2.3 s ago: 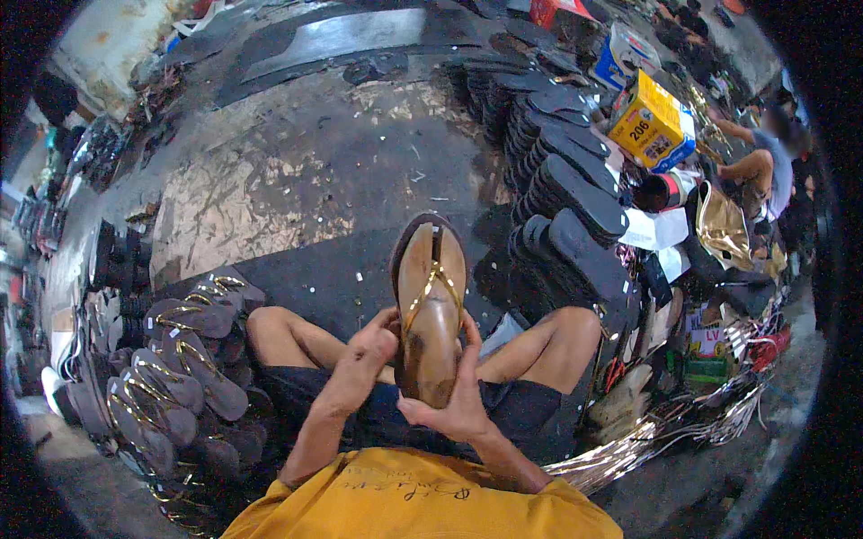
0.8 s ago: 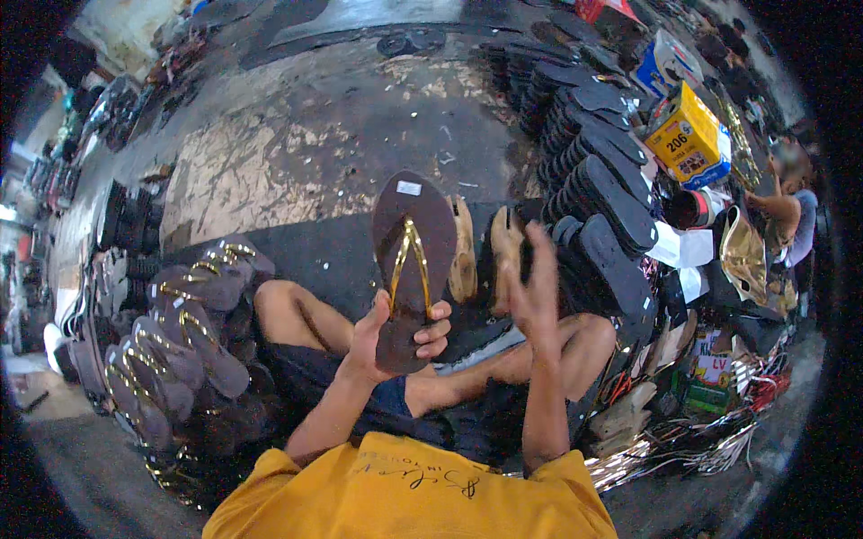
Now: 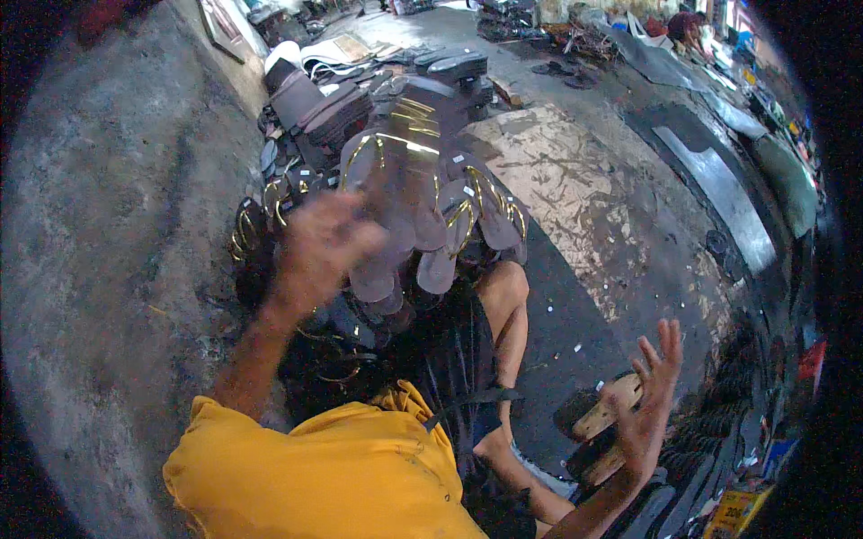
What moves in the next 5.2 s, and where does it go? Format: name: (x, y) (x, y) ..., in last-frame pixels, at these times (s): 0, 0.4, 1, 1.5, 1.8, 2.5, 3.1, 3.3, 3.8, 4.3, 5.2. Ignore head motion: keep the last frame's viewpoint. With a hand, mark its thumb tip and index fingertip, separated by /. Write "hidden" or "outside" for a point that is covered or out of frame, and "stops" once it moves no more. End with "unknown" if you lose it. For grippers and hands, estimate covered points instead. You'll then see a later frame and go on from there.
brown flip-flop with gold straps: (564, 73) (564, 73) (564, 73) (727, 273) (631, 399) (550, 460) (588, 361) (579, 329) (586, 340) (568, 354) (497, 396)
wooden shoe last: (607, 461) (607, 461) (607, 461) (607, 461) (607, 461) (607, 461) (617, 439) (613, 453) (573, 403) (572, 399) (499, 399)
left hand: (379, 247)/(377, 222) (301, 153)/(289, 136) (701, 227)/(697, 202) (722, 254)/(723, 248) (663, 369)/(683, 347) (562, 454)/(592, 454) (626, 302)/(636, 293) (610, 284)/(612, 258) (627, 308)/(636, 299) (596, 338)/(605, 333) (511, 378)/(525, 404)
right hand: (611, 382)/(660, 331) (643, 347)/(663, 333) (654, 387)/(671, 386) (672, 370)/(691, 366) (641, 412)/(670, 389) (572, 469)/(613, 458) (598, 445)/(624, 449) (599, 475)/(612, 463) (548, 446)/(592, 433) (542, 420)/(582, 415) (503, 437)/(482, 428)

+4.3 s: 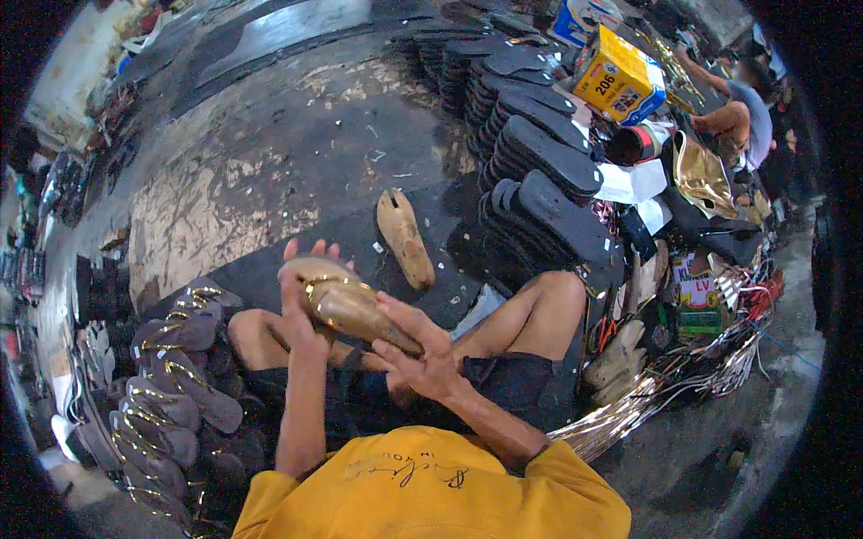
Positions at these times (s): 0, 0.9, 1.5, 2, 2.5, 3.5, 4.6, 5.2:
brown flip-flop with gold straps: (330, 287) (365, 358) (389, 293) (331, 299) (348, 228) (207, 327) hidden hidden
wooden shoe last: (361, 313) (343, 391) (412, 306) (357, 339) (381, 299) (438, 256) (663, 229) (622, 294)
wooden shoe last: (405, 239) (405, 239) (405, 239) (405, 239) (405, 239) (405, 239) (649, 226) (595, 284)
left hand: (299, 274)/(307, 251) (312, 388)/(355, 364) (358, 327)/(369, 324) (366, 346)/(390, 330) (318, 257)/(359, 250) (245, 427)/(212, 407) (103, 368)/(77, 368) (153, 266)/(137, 254)
right hand: (375, 351)/(379, 308) (386, 393)/(377, 407) (405, 390)/(421, 311) (380, 435)/(396, 304) (390, 365)/(430, 279) (427, 251)/(432, 198) (662, 256)/(656, 246) (590, 308)/(603, 314)

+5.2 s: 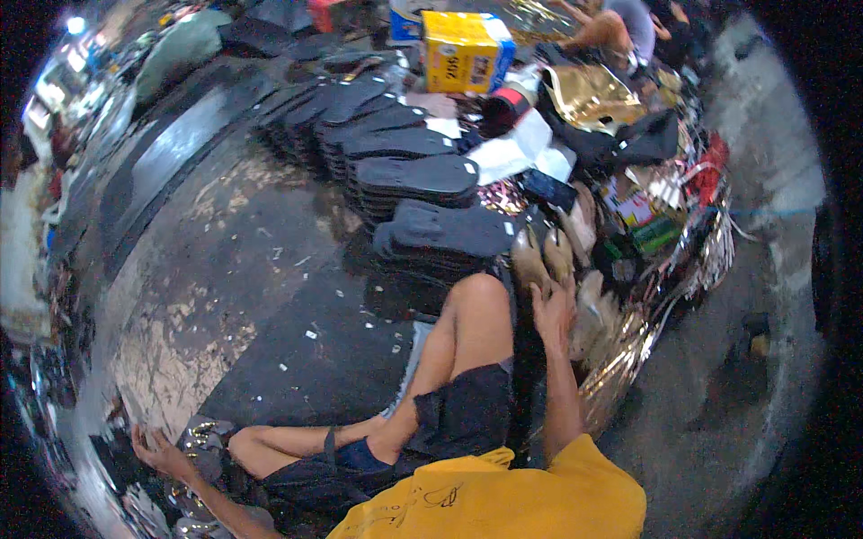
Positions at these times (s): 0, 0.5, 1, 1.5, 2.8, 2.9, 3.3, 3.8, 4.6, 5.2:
bunch of black rubber soles: hidden hidden (295, 110) (295, 110) (305, 99) (306, 95) (316, 103) stops
bunch of black rubber soles: hidden hidden hidden (274, 85) (274, 85) (274, 85) (274, 85) (282, 88) (322, 105) (322, 105)
left hand: (152, 427)/(135, 423) (244, 296)/(226, 293) (251, 285)/(234, 278) (250, 295)/(235, 288) (290, 123)/(291, 112) (294, 123)/(295, 112) (266, 116)/(259, 117) (285, 122)/(289, 106) (290, 107)/(289, 115) (286, 118)/(279, 112)
right hand: (532, 284)/(551, 281) (473, 194)/(484, 180) (458, 174)/(482, 179) (407, 65)/(407, 73) (379, 65)/(379, 72) (381, 58)/(378, 66) stops

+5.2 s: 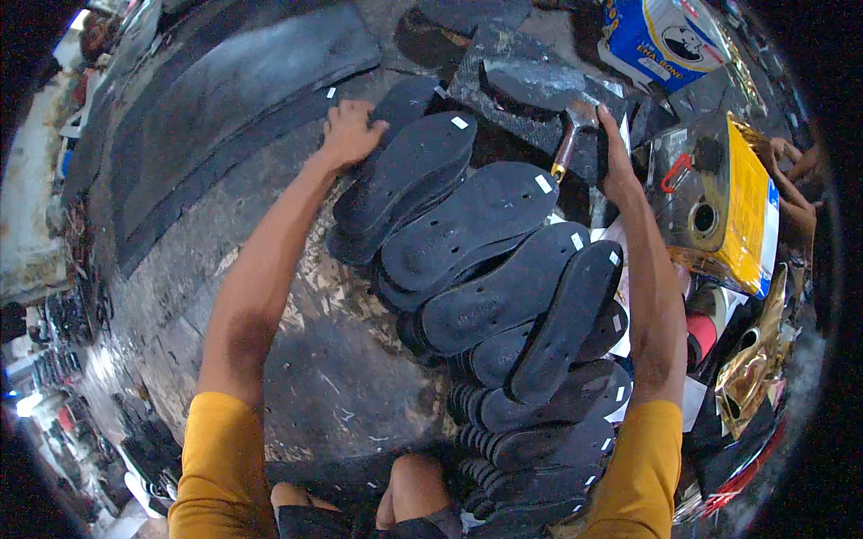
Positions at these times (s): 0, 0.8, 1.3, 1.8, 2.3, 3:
glue-stained dark board: (537, 108) (537, 108) (537, 108) (555, 93) (620, 56) hidden
glue brush with yellow-tipped handle: (570, 137) (570, 137) (570, 137) (579, 123) (624, 87) (730, 440)
glue-coated black sole stack: (534, 88) (534, 88) (534, 88) (554, 69) (630, 19) hidden
black rubber sole: (398, 108) (321, 97) (429, 158) (424, 167) (417, 176) (417, 176)
left hand: (387, 127)/(374, 106) (349, 113)/(314, 102) (415, 203)/(406, 137) (422, 176)/(409, 141) (431, 177)/(402, 112) (506, 401)/(521, 365)
right hand: (600, 102)/(572, 109) (600, 101)/(572, 110) (602, 99)/(576, 109) (618, 101)/(595, 111) (672, 85)/(646, 87) (776, 285)/(747, 258)

